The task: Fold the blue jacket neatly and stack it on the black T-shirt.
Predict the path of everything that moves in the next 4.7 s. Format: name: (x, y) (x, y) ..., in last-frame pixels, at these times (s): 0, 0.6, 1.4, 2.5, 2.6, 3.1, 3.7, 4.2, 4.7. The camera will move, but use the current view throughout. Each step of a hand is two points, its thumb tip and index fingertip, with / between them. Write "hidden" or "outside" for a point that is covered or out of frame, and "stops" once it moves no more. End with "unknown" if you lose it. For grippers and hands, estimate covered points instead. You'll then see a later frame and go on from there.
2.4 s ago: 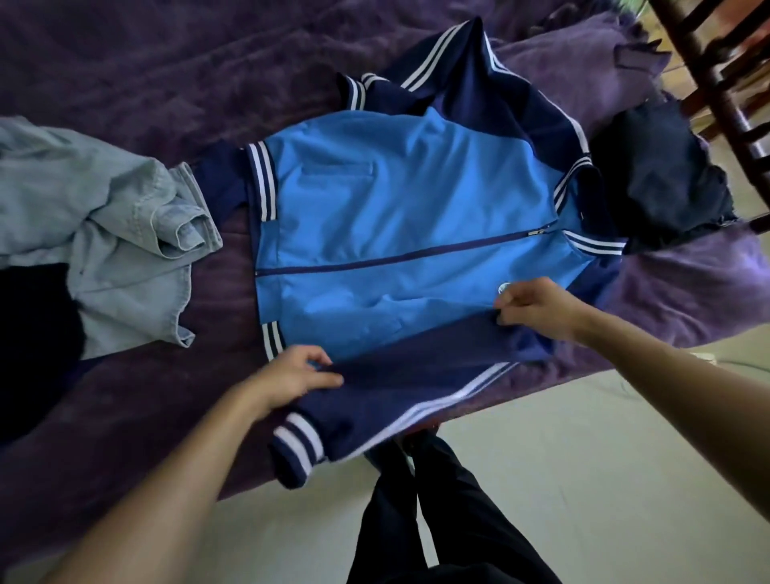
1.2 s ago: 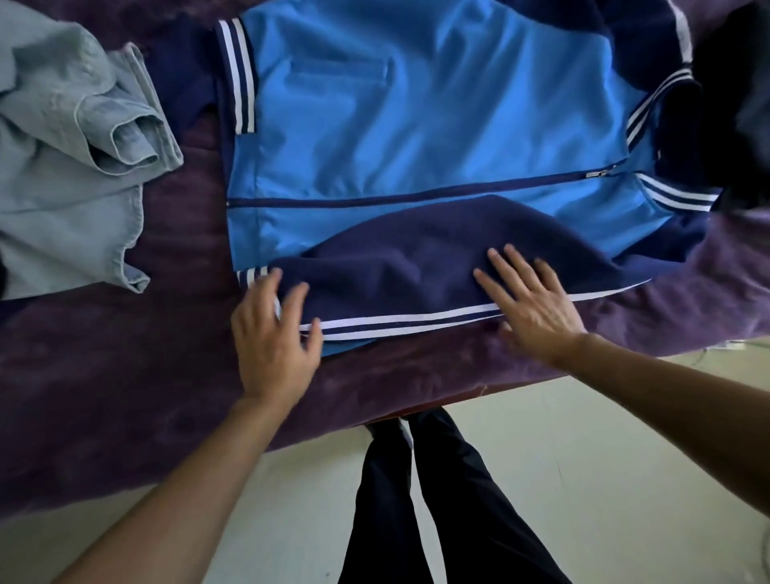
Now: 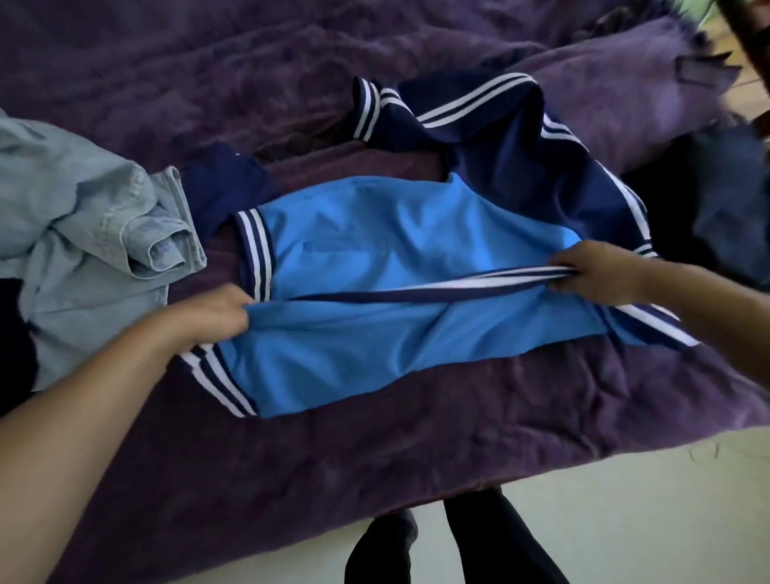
blue track jacket with navy striped sleeves: (439, 271) (444, 233) (457, 192) (441, 251) (441, 253) (448, 250) (394, 253) (383, 258) (383, 261)
left hand: (233, 325)/(253, 337) (347, 249)/(337, 220) (317, 92)/(322, 80) (217, 281)/(204, 271) (256, 249)/(244, 220) (320, 249)/(330, 221) (377, 267)/(370, 240) (410, 304)/(406, 268) (323, 299)/(316, 243)
right hand: (555, 290)/(561, 288) (507, 215)/(496, 191) (554, 114)/(558, 92) (429, 236)/(424, 201) (435, 256)/(432, 219) (614, 240)/(624, 242) (424, 245)/(420, 209) (460, 254)/(486, 233) (474, 249)/(482, 250)

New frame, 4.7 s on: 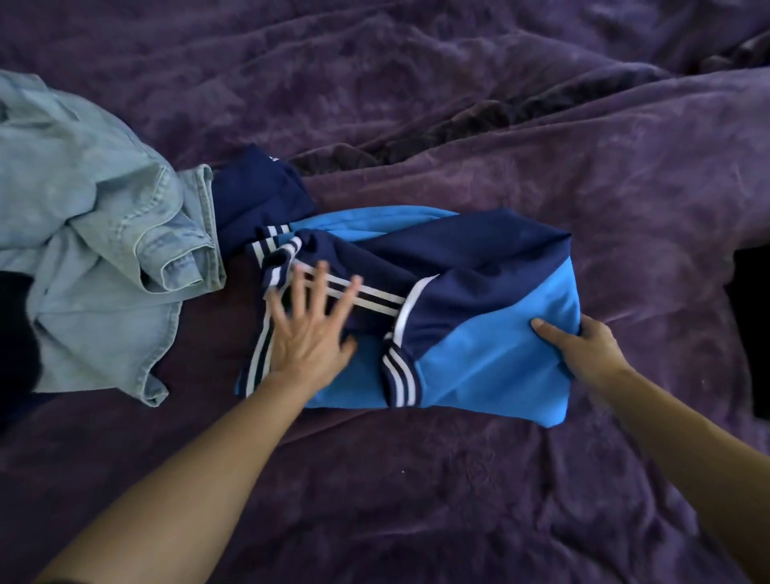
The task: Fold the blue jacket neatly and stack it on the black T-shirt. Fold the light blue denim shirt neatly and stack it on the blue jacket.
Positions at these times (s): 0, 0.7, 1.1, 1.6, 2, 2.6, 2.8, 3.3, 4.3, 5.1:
blue track jacket with navy striped sleeves: (421, 313) (255, 317) (212, 323) (244, 314) (289, 314) (734, 264) outside outside outside hidden
left hand: (347, 344)/(349, 280) (336, 385)/(342, 354) (186, 371)/(181, 339) (235, 333)/(219, 313) (299, 308)/(242, 276) (592, 254)/(517, 203) outside/(690, 133) outside (723, 409)/(683, 385) outside
right hand: (533, 319)/(541, 320) (279, 266)/(309, 263) (253, 273)/(249, 244) (320, 283)/(339, 236) (340, 314)/(379, 268) (649, 276)/(719, 211) outside outside outside outside/(194, 551)

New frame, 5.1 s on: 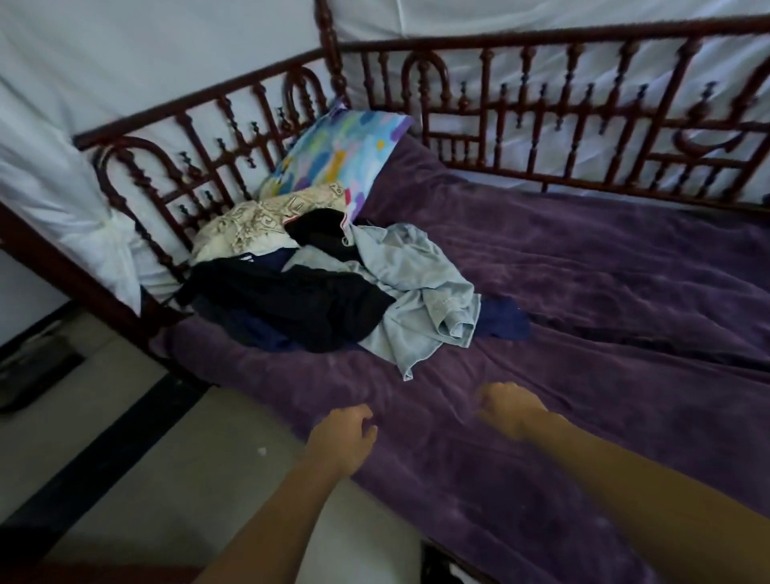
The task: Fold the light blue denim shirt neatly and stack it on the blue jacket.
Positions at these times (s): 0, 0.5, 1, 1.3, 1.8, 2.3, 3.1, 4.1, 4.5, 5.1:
light blue sleeveless denim shirt: (415, 271) (415, 271) (405, 263) (389, 271) (328, 242) (299, 204) (267, 202) (282, 284) (271, 320) (260, 304)
left hand: (375, 423)/(373, 414) (338, 345)/(339, 344) (330, 337)/(332, 336) (348, 297)/(350, 272) (272, 187)/(298, 189) (217, 69)/(219, 67) (146, 94)/(155, 93) (258, 230)/(262, 229) (282, 279)/(274, 278) (170, 251)/(174, 247)
right hand: (474, 411)/(480, 403) (437, 298)/(446, 284) (423, 277)/(425, 284) (383, 279)/(381, 280) (347, 138)/(334, 137) (300, 67)/(330, 68) (271, 53)/(272, 71) (304, 272)/(311, 266) (269, 330)/(272, 330) (273, 241)/(272, 243)

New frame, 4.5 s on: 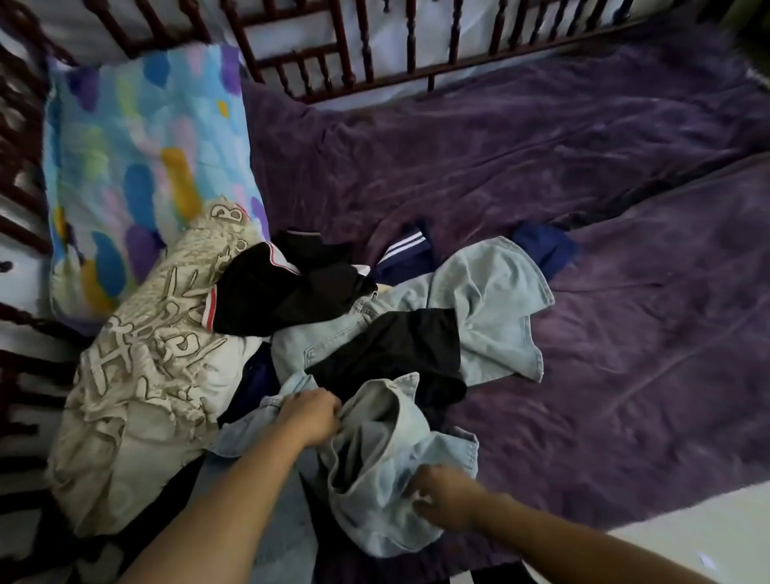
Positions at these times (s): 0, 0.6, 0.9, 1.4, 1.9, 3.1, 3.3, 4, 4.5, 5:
light blue sleeveless denim shirt: (343, 470) (331, 482) (295, 538) (303, 528) (284, 556) (587, 419) (689, 369) outside (759, 317) (731, 301)
left hand: (338, 412)/(331, 424) outside outside outside/(333, 576) (81, 550)/(84, 518) outside outside/(586, 9) outside (622, 324)/(618, 336) (563, 293)/(568, 301)
right hand: (415, 498)/(402, 490) (324, 383)/(326, 386) (394, 583)/outside (389, 554)/(358, 526) (280, 388)/(259, 374) unknown

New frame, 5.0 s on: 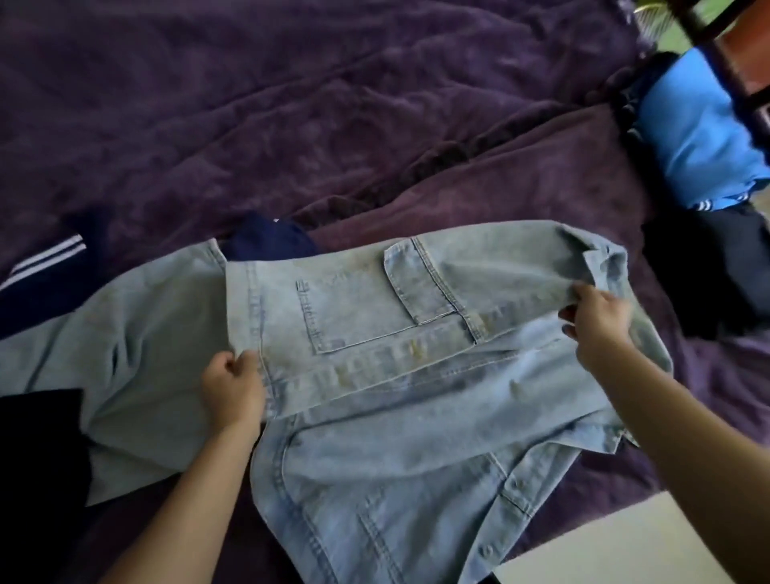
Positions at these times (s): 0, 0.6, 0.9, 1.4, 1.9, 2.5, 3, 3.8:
light blue sleeveless denim shirt: (433, 385) (447, 381) (454, 374) (458, 329) (454, 335) (454, 381) (467, 409) (491, 441)
left hand: (250, 353)/(248, 370) (271, 282)/(231, 275) (231, 296)/(233, 281) (266, 274)/(254, 251) (277, 316)/(276, 311) (437, 543)/(416, 552) outside (293, 547)/(294, 557)
right hand: (572, 289)/(567, 298) (502, 210)/(513, 220) (470, 259)/(487, 271) (529, 219)/(533, 188) (587, 216)/(576, 196) (573, 409)/(570, 397) (641, 458)/(628, 447) (665, 411)/(689, 423)

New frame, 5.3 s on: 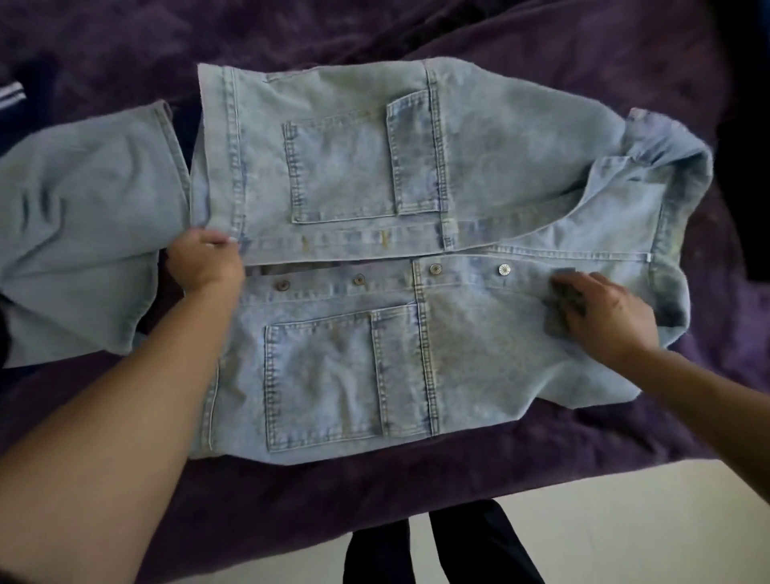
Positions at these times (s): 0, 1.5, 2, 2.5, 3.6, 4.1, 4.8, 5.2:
light blue sleeveless denim shirt: (427, 259) (418, 169) (433, 165) (416, 179) (353, 172) (246, 126) (260, 163) (267, 159)
left hand: (233, 246)/(225, 237) (232, 92)/(223, 57) (317, 188)/(309, 143) (416, 230)/(417, 187) (392, 247)/(395, 210) (186, 265)/(194, 243) (238, 250)/(230, 200) (221, 153)/(183, 131)
right hand: (560, 303)/(558, 277) (575, 97)/(583, 77) (621, 100)/(624, 78) (634, 179)/(641, 204) (489, 173)/(506, 172) (208, 107)/(215, 94) (237, 165)/(247, 128) (277, 173)/(322, 136)

